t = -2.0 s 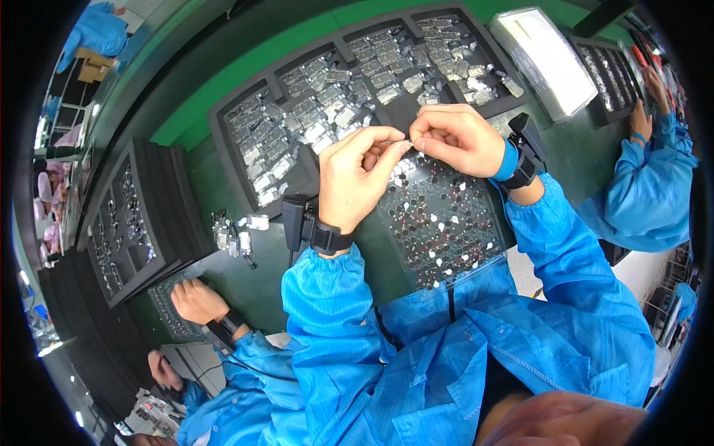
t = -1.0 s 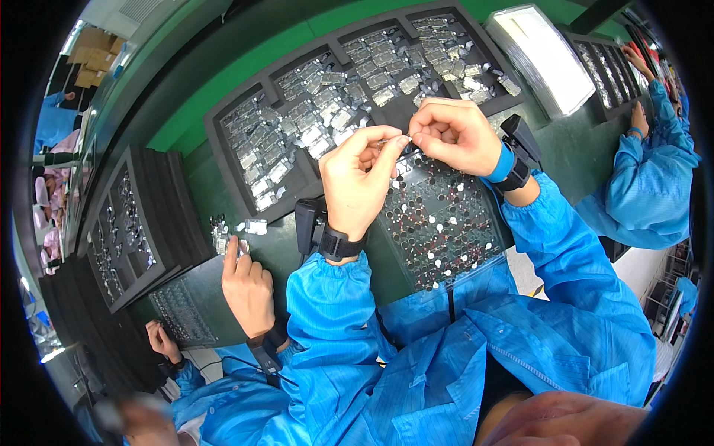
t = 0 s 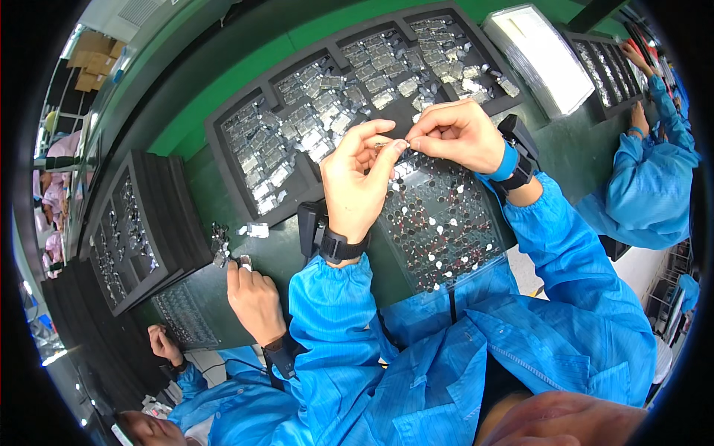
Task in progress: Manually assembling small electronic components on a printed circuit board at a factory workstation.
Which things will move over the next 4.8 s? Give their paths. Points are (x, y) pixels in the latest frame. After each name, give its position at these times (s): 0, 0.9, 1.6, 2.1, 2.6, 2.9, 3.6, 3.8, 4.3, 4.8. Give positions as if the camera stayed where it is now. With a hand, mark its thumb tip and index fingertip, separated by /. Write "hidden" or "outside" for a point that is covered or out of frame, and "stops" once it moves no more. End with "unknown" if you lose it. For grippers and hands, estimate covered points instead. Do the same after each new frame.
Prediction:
small silver circuit board: (388, 145) (390, 146) (381, 147) (358, 150) (371, 140) (374, 134) (354, 139) (286, 203) (225, 261) (231, 253)
left hand: (398, 146)/(389, 124) (404, 148)/(397, 124) (392, 152)/(385, 128) (360, 150)/(353, 124) (376, 149)/(373, 139) (375, 135)/(373, 129) (350, 143)/(342, 137) (288, 206)/(277, 195) (238, 273)/(226, 267) (245, 255)/(240, 254)
right hand: (417, 145)/(411, 140) (419, 145)/(413, 144) (406, 150)/(406, 149) (381, 159)/(381, 152) (390, 145)/(388, 139) (397, 139)/(395, 132) (408, 132)/(407, 124) (428, 108)/(429, 107) stops

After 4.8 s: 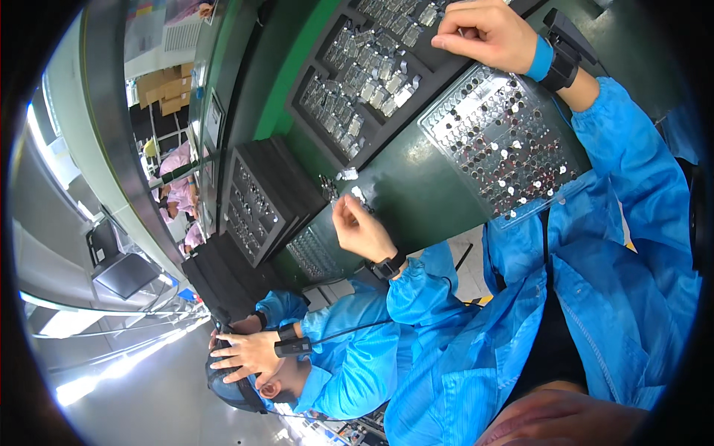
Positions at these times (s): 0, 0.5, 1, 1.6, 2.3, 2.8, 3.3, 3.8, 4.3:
small silver circuit board: hidden hidden hidden hidden (403, 50) (393, 49) (392, 50) (430, 44) (367, 58)
left hand: (347, 197)/(345, 197) (347, 187)/(331, 190) (353, 191)/(342, 188) (403, 84)/(377, 73) (419, 50)/(394, 42) (405, 54)/(380, 38) (400, 52)/(383, 39) (434, 52)/(416, 40) (373, 56)/(367, 46)
right hand: (444, 40)/(451, 37) (445, 42)/(452, 41) (445, 42)/(453, 41) (462, 11)/(456, 8) outside (458, 26)/(457, 15) (456, 25)/(456, 12) (447, 45)/(444, 36) (485, 125)/(477, 120)

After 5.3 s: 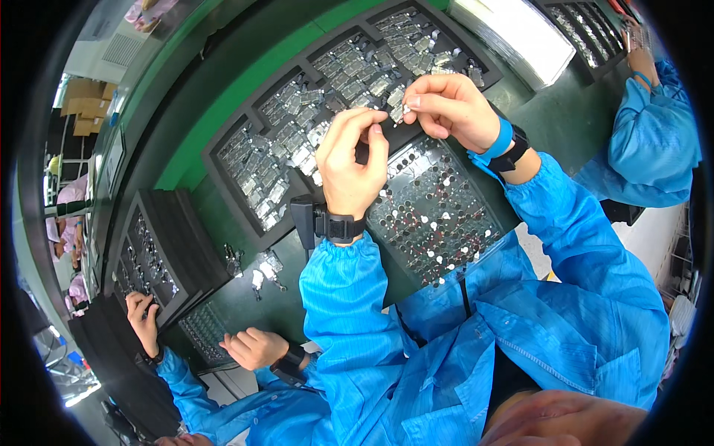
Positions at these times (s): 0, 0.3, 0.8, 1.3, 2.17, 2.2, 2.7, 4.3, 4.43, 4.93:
coin vibration motor with wires: (404, 110) (402, 109) (397, 116) (389, 128) (389, 127) (390, 127) (392, 129) (400, 124) stops
left hand: (374, 125)/(379, 114) (381, 131)/(381, 120) (382, 132)/(380, 128) (384, 133)/(381, 129) (385, 134)/(382, 126) (385, 134)/(382, 126) (386, 133)/(383, 127) (391, 134)/(390, 117) stops
right hand: (414, 100)/(403, 105) (412, 100)/(400, 103) (405, 107)/(397, 111) (402, 131)/(395, 123) (403, 128)/(398, 121) (403, 128)/(398, 121) (405, 132)/(401, 124) (408, 123)/(406, 117) stops

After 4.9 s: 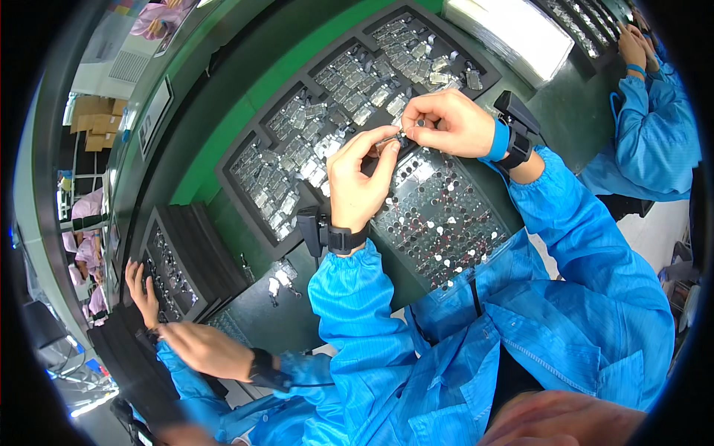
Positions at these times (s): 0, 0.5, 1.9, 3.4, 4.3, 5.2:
small silver circuit board: (388, 139) (386, 140) (393, 133) (357, 141) (348, 154) hidden
left hand: (394, 146)/(392, 129) (392, 146)/(390, 127) (400, 136)/(395, 122) (362, 142)/(356, 137) (347, 158)/(343, 151) (327, 190)/(324, 185)
right hand: (414, 133)/(409, 128) (411, 132)/(408, 126) (414, 120)/(413, 118) (396, 102)/(392, 96) (466, 166)/(460, 157) (460, 173)/(458, 166)

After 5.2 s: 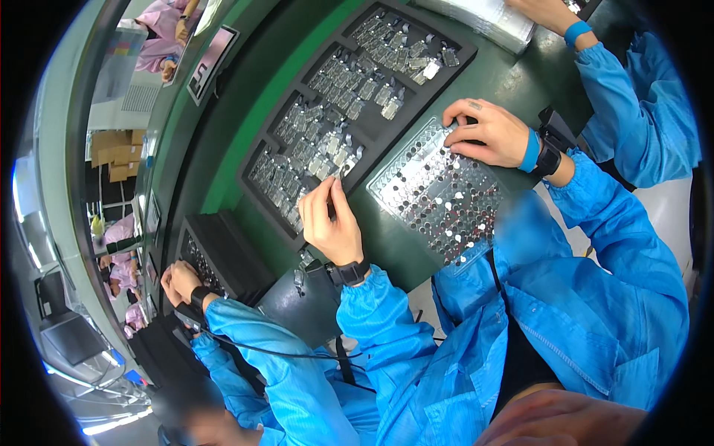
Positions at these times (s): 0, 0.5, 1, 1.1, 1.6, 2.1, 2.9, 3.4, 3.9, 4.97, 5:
small silver circuit board: hidden hidden hidden hidden hidden (384, 108) (367, 139) (370, 126) (370, 128) (376, 124) (376, 124)
coin vibration motor with wires: hidden hidden hidden (455, 136) (461, 115) (462, 108) (410, 115) (374, 121) (379, 125) (381, 120) (381, 120)
left hand: (338, 178)/(334, 174) (370, 105)/(362, 107) (377, 113)/(368, 113) (387, 113)/(377, 110) (392, 109)/(375, 108) (397, 106)/(382, 107) (356, 131)/(367, 125) (368, 131)/(370, 128) (374, 132)/(374, 128) stops
right hand: (462, 148)/(459, 141) (462, 147)/(461, 142) (463, 144)/(461, 141) (466, 138)/(463, 135) (469, 109)/(459, 109) (467, 106)/(447, 91) (381, 118)/(359, 109) (386, 120)/(365, 111) (389, 123)/(381, 119) (392, 116)/(388, 112) (392, 117)/(388, 113)

